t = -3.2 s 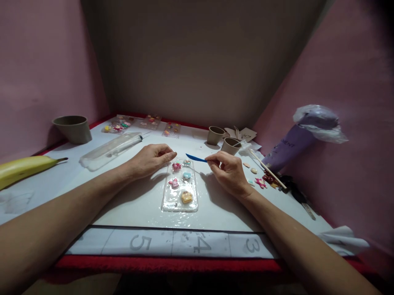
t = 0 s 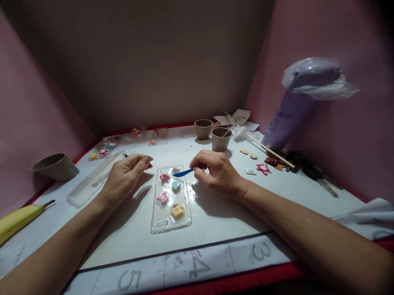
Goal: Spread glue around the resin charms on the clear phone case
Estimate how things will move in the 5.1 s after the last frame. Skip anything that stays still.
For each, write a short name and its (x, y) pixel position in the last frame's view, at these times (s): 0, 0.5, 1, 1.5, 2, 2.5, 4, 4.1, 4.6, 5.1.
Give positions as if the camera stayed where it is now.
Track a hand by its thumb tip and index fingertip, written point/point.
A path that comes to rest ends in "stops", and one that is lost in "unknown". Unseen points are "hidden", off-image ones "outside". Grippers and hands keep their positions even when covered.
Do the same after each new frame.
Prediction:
blue plastic knife: (186, 172) (185, 172) (186, 172) (184, 167) (187, 166) (187, 160) (175, 184) (174, 185) (177, 141) (171, 243)
left hand: (153, 158)/(153, 162) (152, 157)/(153, 162) (152, 157)/(153, 163) (152, 158)/(154, 162) (149, 156)/(150, 162) (146, 156)/(148, 162) (141, 153)/(144, 156) (141, 154)/(144, 156) (142, 154)/(145, 158) (143, 155)/(147, 158)
right hand: (198, 168)/(193, 171) (199, 167)/(192, 171) (199, 167)/(192, 170) (200, 163)/(192, 165) (201, 163)/(192, 164) (201, 157)/(195, 157) (195, 174)/(190, 179) (193, 177)/(188, 180) (197, 140)/(193, 141) (192, 249)/(178, 254)

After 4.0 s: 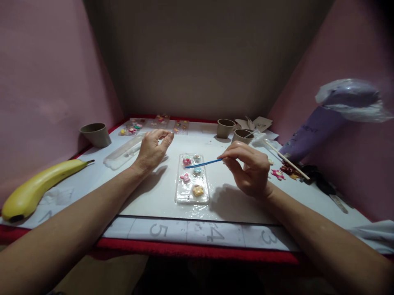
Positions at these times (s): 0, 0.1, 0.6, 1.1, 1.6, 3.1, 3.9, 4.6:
blue plastic knife: (206, 163) (206, 163) (217, 127) (205, 202) (184, 219) (185, 219) (195, 220) (206, 220)
left hand: (174, 134)/(173, 138) (174, 134)/(173, 138) (174, 135)/(174, 139) (175, 136)/(176, 140) (175, 135)/(176, 141) (176, 138)/(177, 144) stops
right hand: (225, 158)/(221, 161) (225, 159)/(220, 161) (237, 129)/(231, 130) (223, 209)/(213, 209) (206, 239)/(195, 236) (200, 245)/(198, 255) (213, 244)/(206, 260) (224, 246)/(220, 267)

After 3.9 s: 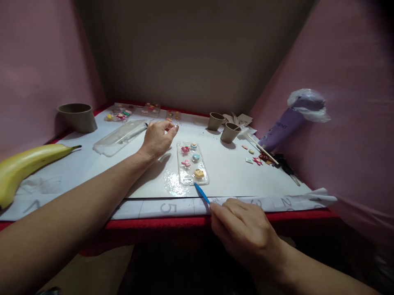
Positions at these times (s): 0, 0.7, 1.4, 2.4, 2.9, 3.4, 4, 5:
blue plastic knife: (203, 195) (211, 195) (222, 189) (207, 133) (197, 145) (197, 144) (197, 143) (200, 135)
right hand: (220, 210)/(215, 224) (228, 211)/(225, 227) (238, 207)/(231, 207) (220, 131)/(223, 141) (207, 140)/(210, 150) (208, 139)/(209, 149) (208, 138)/(208, 147) (209, 140)/(210, 133)

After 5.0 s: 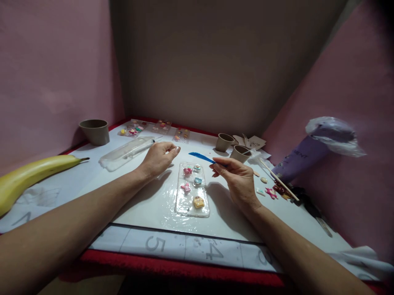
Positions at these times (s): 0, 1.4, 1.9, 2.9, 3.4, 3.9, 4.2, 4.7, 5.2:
blue plastic knife: (204, 158) (201, 164) (200, 167) (203, 165) stops

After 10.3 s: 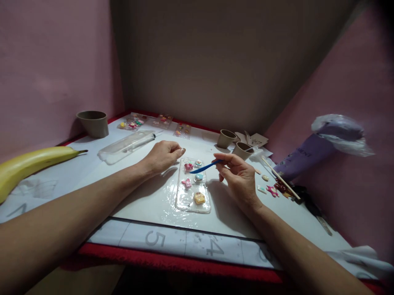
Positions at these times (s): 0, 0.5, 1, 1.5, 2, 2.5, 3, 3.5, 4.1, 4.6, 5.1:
blue plastic knife: (206, 167) (203, 170) (201, 171) (198, 175) (197, 177) (196, 178) (193, 180) (192, 181) (196, 177) (208, 165) (206, 155)
right hand: (216, 164)/(215, 155) (215, 166)/(212, 157) (214, 166)/(211, 158) (211, 169)/(207, 163) (211, 171)/(205, 164) (210, 171)/(204, 165) (208, 175)/(202, 169) (207, 176)/(199, 172) (209, 172)/(205, 165) (215, 165)/(215, 158) (217, 158)/(216, 161)

